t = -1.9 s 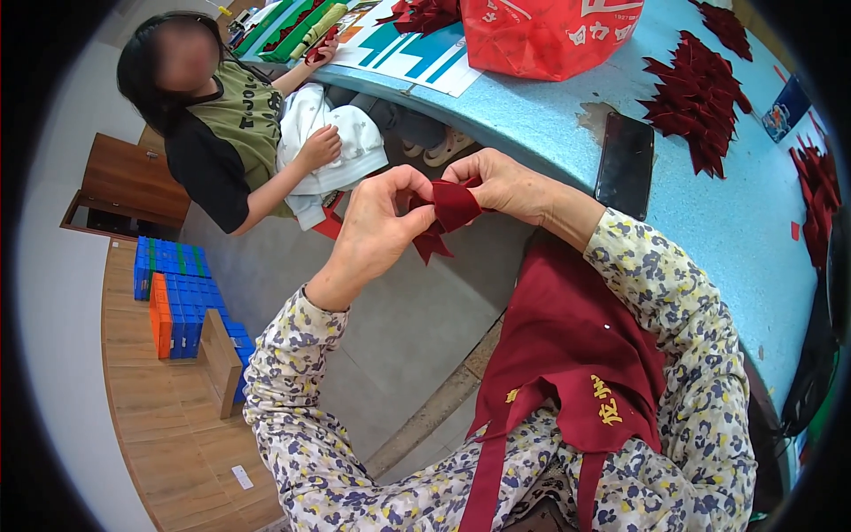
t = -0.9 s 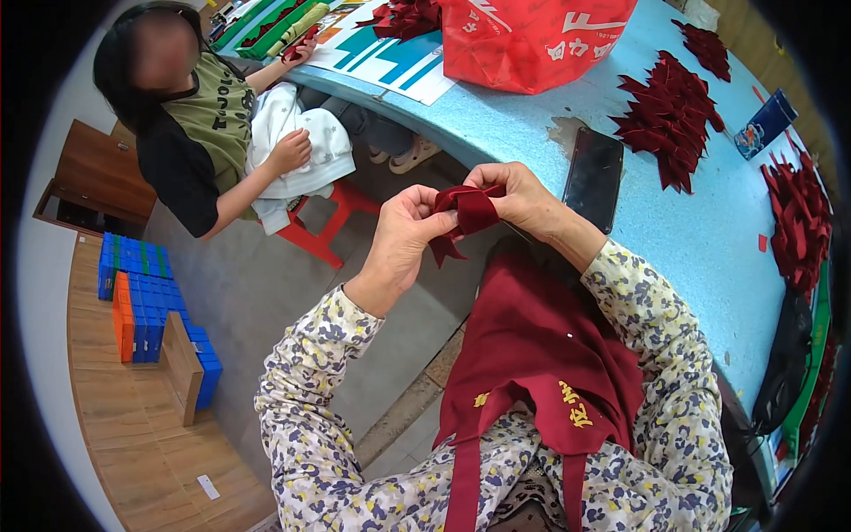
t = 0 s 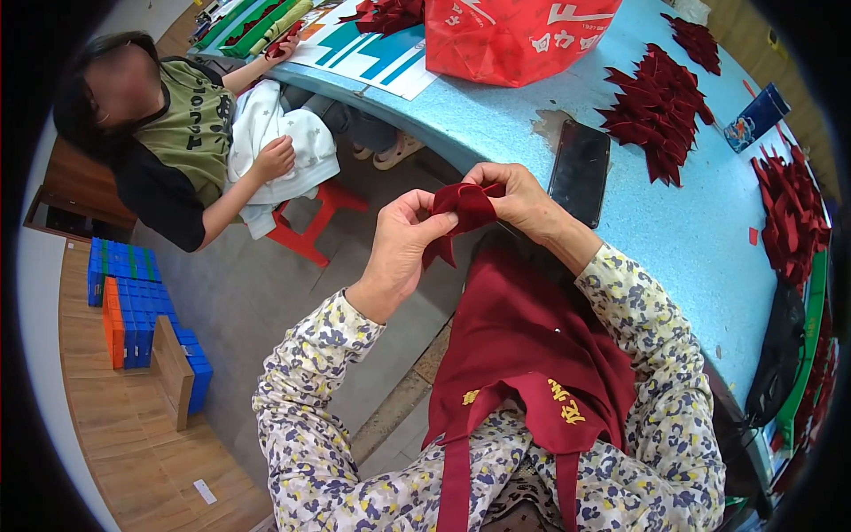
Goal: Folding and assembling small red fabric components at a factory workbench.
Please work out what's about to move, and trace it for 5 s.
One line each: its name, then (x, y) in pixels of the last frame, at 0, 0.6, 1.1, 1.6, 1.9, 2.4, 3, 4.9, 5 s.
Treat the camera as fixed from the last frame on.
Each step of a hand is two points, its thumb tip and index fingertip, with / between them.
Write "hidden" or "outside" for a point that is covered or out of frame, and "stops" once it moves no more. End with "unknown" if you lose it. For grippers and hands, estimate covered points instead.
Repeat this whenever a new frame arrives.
dark red velvet ribbon bow: (463, 209) (469, 206) (461, 205) (472, 210) (478, 208) (487, 210) (488, 212) (501, 211) (502, 211)
left hand: (452, 215)/(447, 207) (464, 209)/(454, 201) (458, 205)/(449, 198) (468, 211)/(460, 205) (473, 209)/(465, 202) (484, 213)/(475, 204) (487, 215)/(478, 206) (499, 212)/(495, 207) (499, 212)/(496, 208)
right hand: (462, 206)/(466, 198) (477, 187)/(499, 176) (487, 207)/(492, 200) (490, 214)/(483, 204) (497, 211)/(492, 201) (502, 214)/(496, 202) (504, 222)/(493, 204) (514, 217)/(504, 193) (515, 217)/(505, 194)

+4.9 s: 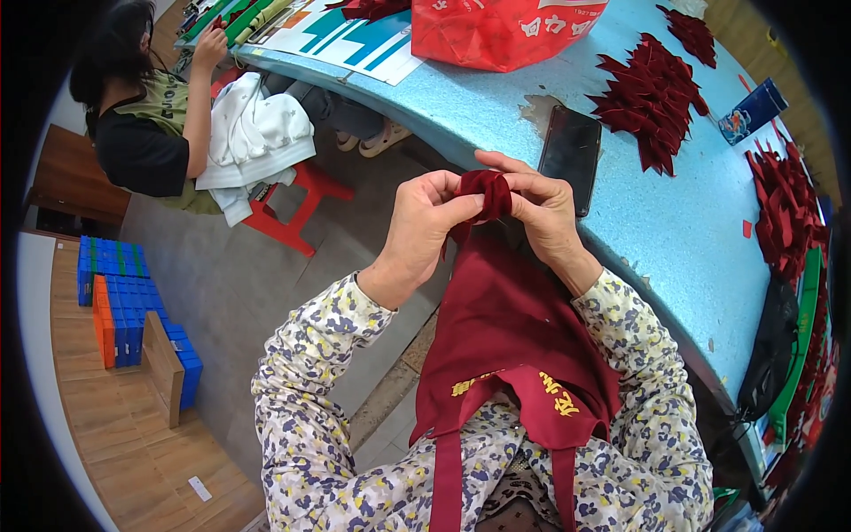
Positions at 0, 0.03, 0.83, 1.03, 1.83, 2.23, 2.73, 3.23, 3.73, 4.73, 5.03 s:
right hand: (499, 201)/(489, 176) (500, 202)/(490, 177) (506, 197)/(494, 176) (510, 196)/(497, 178) (508, 192)/(498, 193) (506, 192)/(498, 193) (513, 192)/(499, 186) (508, 194)/(499, 189) (504, 199)/(497, 195) (505, 201)/(504, 199) (510, 202)/(507, 206)

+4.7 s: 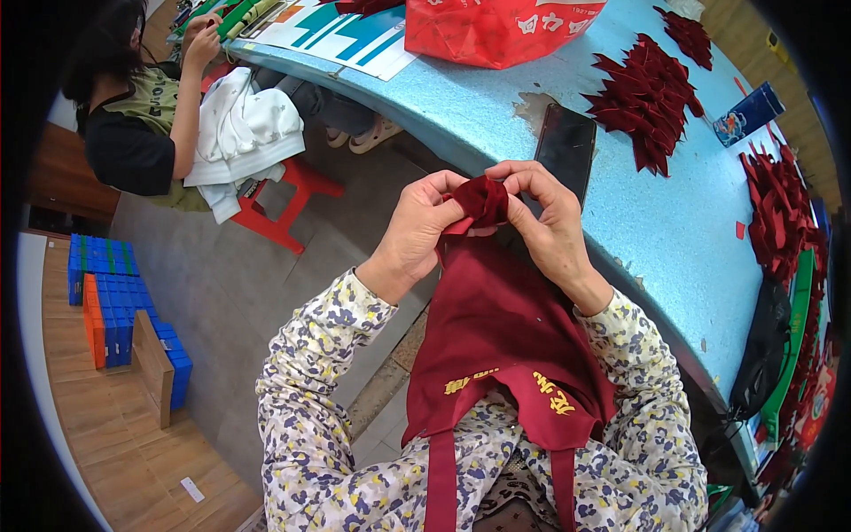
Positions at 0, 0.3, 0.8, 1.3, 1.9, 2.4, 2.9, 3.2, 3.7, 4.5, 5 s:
dark red velvet ribbon bow: (480, 203) (479, 203) (483, 200) (487, 200) (488, 205) (489, 204) (489, 210) (502, 209) (500, 209) (509, 211) (507, 206)
left hand: (475, 195)/(478, 189) (470, 199)/(474, 188) (472, 196)/(475, 185) (474, 194)/(480, 181) (475, 199)/(482, 187) (481, 200)/(487, 188) (479, 200)/(484, 193) (491, 202)/(498, 192) (489, 204)/(493, 190) (486, 201)/(502, 193) (490, 205)/(495, 190)
right hand: (504, 198)/(503, 197) (508, 200)/(505, 204) (520, 190)/(519, 196) (526, 194)/(512, 193) (523, 207)/(508, 206) (522, 210)/(511, 211) (526, 207)/(512, 210) (535, 207)/(522, 212) (537, 195)/(544, 199) (537, 206)/(524, 208) (540, 204)/(535, 219)

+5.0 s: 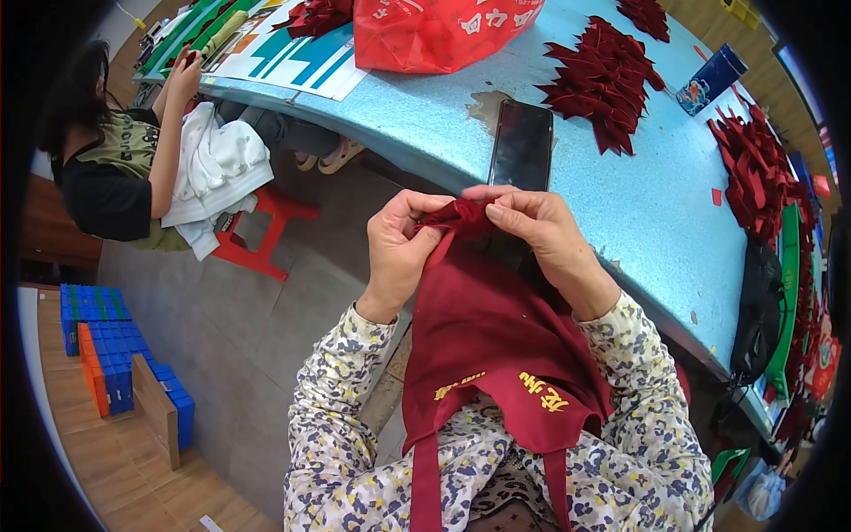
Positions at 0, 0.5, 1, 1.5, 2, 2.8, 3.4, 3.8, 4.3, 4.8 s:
dark red velvet ribbon bow: (460, 219) (472, 216) (453, 226) (481, 224) (483, 218) (489, 224) (483, 221) (489, 224) (523, 226) (610, 240)
left hand: (443, 220)/(446, 204) (450, 217)/(454, 201) (455, 224)/(458, 208) (463, 226)/(471, 209) (463, 220)/(468, 206) (471, 223)/(474, 211) (465, 221)/(469, 208) (470, 228)/(468, 213) (506, 226)/(507, 207) (594, 234)/(597, 216)
right hand: (492, 213)/(490, 228) (496, 212)/(492, 221) (465, 249)/(464, 233) (518, 214)/(520, 200) (521, 238)/(521, 227) (518, 229)/(518, 232) (520, 231)/(528, 229) (522, 238)/(526, 231) (551, 233)/(552, 237) (624, 250)/(627, 252)

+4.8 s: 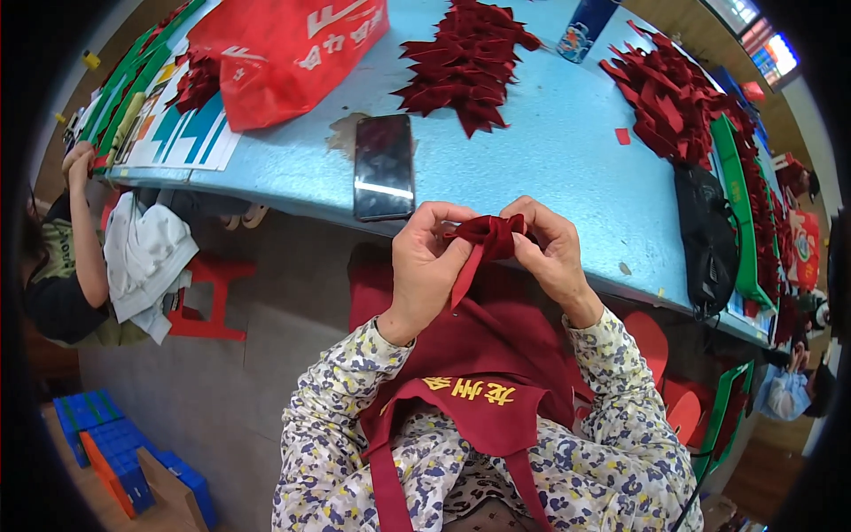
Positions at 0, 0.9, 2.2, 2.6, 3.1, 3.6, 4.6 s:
dark red velvet ribbon bow: (488, 237) (520, 192) (514, 207) (512, 216) (510, 221) (521, 227) (519, 217)
left hand: (468, 237)/(465, 218) (497, 183)/(495, 177) (501, 195)/(502, 186) (501, 197)/(509, 196) (501, 202)/(508, 206) (510, 217)/(513, 212) (493, 218)/(490, 205)
right hand: (509, 241)/(513, 242) (543, 205)/(548, 205) (536, 208)/(538, 211) (534, 212)/(535, 214) (538, 212)/(544, 215) (541, 212)/(538, 221) (547, 206)/(542, 216)

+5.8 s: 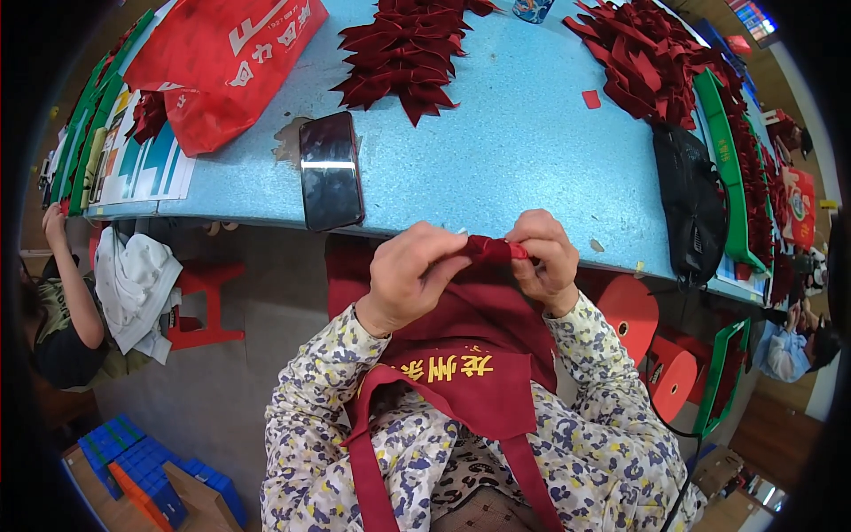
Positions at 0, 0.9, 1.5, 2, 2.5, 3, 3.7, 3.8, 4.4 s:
dark red velvet ribbon bow: (489, 253) (488, 263) (485, 273) (476, 266) (495, 273) (467, 278) (472, 290) (477, 279) (501, 239)
left hand: (460, 255)/(461, 239) (466, 266)/(467, 260) (474, 278)/(458, 270) (459, 254)/(461, 248) (472, 279)/(473, 255) (439, 287)/(444, 282) (446, 286)/(449, 278) (449, 278)/(452, 270) (476, 246)/(476, 233)
right hand: (511, 248)/(520, 247) (511, 287)/(514, 281) (505, 282)/(517, 275) (503, 258)/(509, 257) (501, 302)/(522, 287) (495, 306)/(506, 299) (484, 303)/(506, 295) (486, 292)/(507, 285) (516, 250)/(529, 240)

